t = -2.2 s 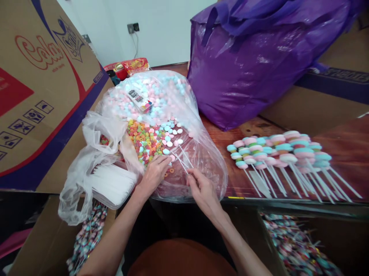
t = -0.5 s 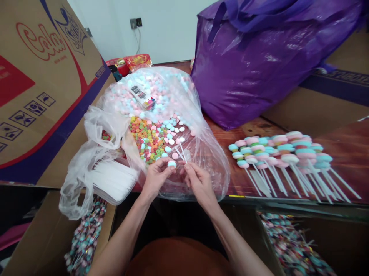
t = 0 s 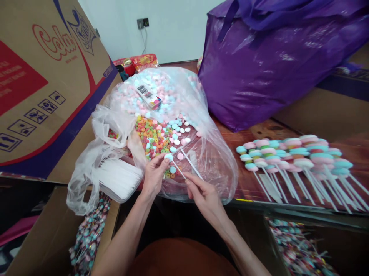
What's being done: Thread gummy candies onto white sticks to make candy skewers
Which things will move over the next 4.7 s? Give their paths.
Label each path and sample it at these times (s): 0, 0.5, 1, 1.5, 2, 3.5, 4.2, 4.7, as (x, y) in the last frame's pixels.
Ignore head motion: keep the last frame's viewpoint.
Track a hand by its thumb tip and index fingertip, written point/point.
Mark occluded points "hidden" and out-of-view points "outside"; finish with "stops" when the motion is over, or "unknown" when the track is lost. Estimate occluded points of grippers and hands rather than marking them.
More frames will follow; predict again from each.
white stick: (181, 173) (180, 175) (187, 170) (193, 170) (194, 171) (182, 182) (189, 178) (195, 178)
blue and white marshmallow: (168, 157) (169, 160) (181, 161) (189, 165) (190, 164) (177, 176) (186, 173) (192, 172)
orange gummy ring: hidden hidden hidden hidden hidden (174, 172) (182, 169) (188, 167)
left hand: (170, 159)/(169, 154) (170, 161)/(170, 156) (176, 165)/(180, 157) (180, 172)/(182, 164) (171, 170)/(175, 172) (174, 171)/(171, 170) (172, 164)/(174, 160) (174, 158)/(182, 152)
right hand: (187, 181)/(179, 173) (183, 179)/(175, 172) (187, 170)/(179, 166) (196, 176)/(190, 172) (195, 175)/(189, 173) (186, 186)/(181, 189) (190, 181)/(189, 190) (197, 180)/(194, 187)

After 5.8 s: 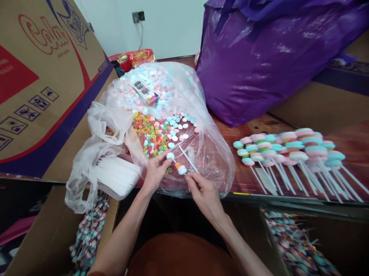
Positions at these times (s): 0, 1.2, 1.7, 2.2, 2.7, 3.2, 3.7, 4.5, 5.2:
pink and white marshmallow: (170, 156) (178, 164) (180, 161) (179, 161) (175, 163) (174, 165) (172, 169) (180, 162) (178, 163)
orange-red gummy ring: hidden hidden hidden hidden (166, 156) (170, 158) (170, 166) (178, 158) (175, 159)
left hand: (175, 159)/(174, 150) (177, 168)/(181, 160) (158, 161)/(161, 157) (159, 160)/(161, 161) (168, 158)/(169, 156) (169, 161)/(172, 158) (172, 166)/(170, 160) (169, 159)/(174, 156) (163, 159)/(166, 153)

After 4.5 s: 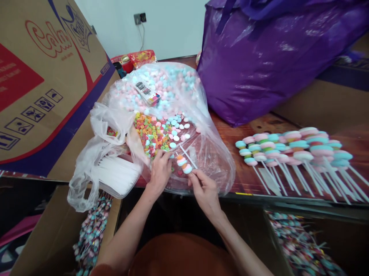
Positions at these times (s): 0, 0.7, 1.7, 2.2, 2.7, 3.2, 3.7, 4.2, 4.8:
white stick: (190, 173) (189, 174) (185, 174) (184, 175) (183, 175) (257, 171) (256, 183) stops
blue and white marshmallow: (187, 169) (185, 169) (182, 171) (181, 170) (180, 170) (250, 164) (243, 167) stops
orange gummy ring: (184, 166) (182, 166) (179, 168) (179, 167) (177, 167) (247, 160) (240, 162) (240, 162) hidden
pink and white marshmallow: (182, 162) (179, 162) (176, 164) (176, 164) (174, 164) (245, 157) (238, 158) stops
orange-red gummy ring: (179, 158) (176, 159) (173, 160) (174, 161) (172, 161) (242, 154) hidden hidden hidden
blue and white marshmallow: (165, 154) (166, 155) (169, 154) (173, 158) (171, 158) (240, 151) (233, 151) stops
left hand: (170, 159)/(175, 156) (164, 159)/(168, 153) (169, 158)/(170, 152) (171, 160)/(173, 155) (171, 161)/(172, 153) (170, 149)/(174, 143) (171, 143)/(176, 141) (176, 138)/(180, 136) (174, 149)/(175, 146)
right hand: (191, 174)/(188, 182) (188, 174)/(185, 180) (185, 175)/(185, 184) (185, 174)/(184, 181) (185, 173)/(183, 183) (255, 171)/(251, 171) (196, 163)/(191, 159) (195, 162)/(191, 162) (192, 170)/(183, 162)

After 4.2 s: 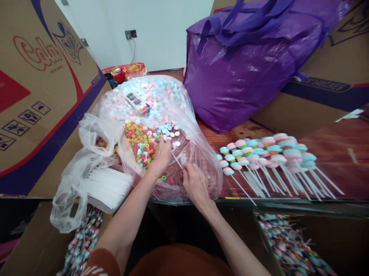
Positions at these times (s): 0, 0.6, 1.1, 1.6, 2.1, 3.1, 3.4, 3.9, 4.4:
white stick: (180, 164) (176, 172) (172, 177) (169, 177) (175, 174) stops
blue and white marshmallow: hidden (164, 157) (163, 166) (163, 168) (171, 167) stops
left hand: (167, 146)/(171, 144) (165, 158)/(166, 154) (161, 167)/(163, 162) (161, 170)/(164, 165) (157, 163)/(161, 162) (160, 161)/(163, 163) (159, 155)/(162, 156) (159, 160)/(164, 154) (158, 161)/(161, 157)
right hand: (186, 169)/(183, 170) (182, 178)/(175, 170) (178, 181)/(169, 176) (172, 180)/(163, 174) (179, 178)/(172, 173) stops

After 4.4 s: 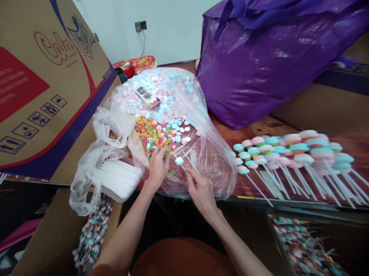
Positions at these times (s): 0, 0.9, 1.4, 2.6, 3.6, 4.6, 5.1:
white stick: (184, 169) (184, 169) (185, 168) (185, 170) (199, 170) stops
blue and white marshmallow: (179, 161) (179, 161) (179, 161) (181, 164) (197, 164) stops
yellow gummy ring: hidden hidden hidden (178, 160) (194, 159) stops
left hand: (166, 156)/(170, 152) (167, 151)/(171, 148) (171, 157)/(177, 155) (179, 158)/(172, 156) (183, 140)/(187, 137) (175, 158)/(176, 153) (180, 161)/(184, 157)
right hand: (188, 173)/(181, 170) (188, 174)/(181, 171) (189, 174)/(182, 171) (189, 174)/(184, 177) (199, 172)/(195, 177) stops

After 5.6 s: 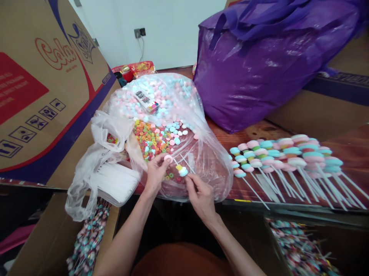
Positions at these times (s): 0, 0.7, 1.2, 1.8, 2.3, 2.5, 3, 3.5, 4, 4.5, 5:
pink and white marshmallow: (168, 158) (169, 157) (175, 162) (179, 162) (177, 163) (177, 162) (177, 163) (175, 163) (174, 164) (175, 166) (179, 168)
small gummy ring: hidden hidden hidden hidden hidden hidden hidden (170, 158) (170, 160) (172, 162) (177, 165)
left hand: (171, 158)/(170, 155) (170, 158)/(171, 152) (174, 164)/(178, 159) (170, 159)/(174, 152) (160, 156)/(164, 154) (165, 153)/(171, 151) (168, 156)/(172, 153) (174, 159)/(172, 155) (171, 158)/(172, 156) (174, 160)/(167, 156) (179, 162)/(175, 161)

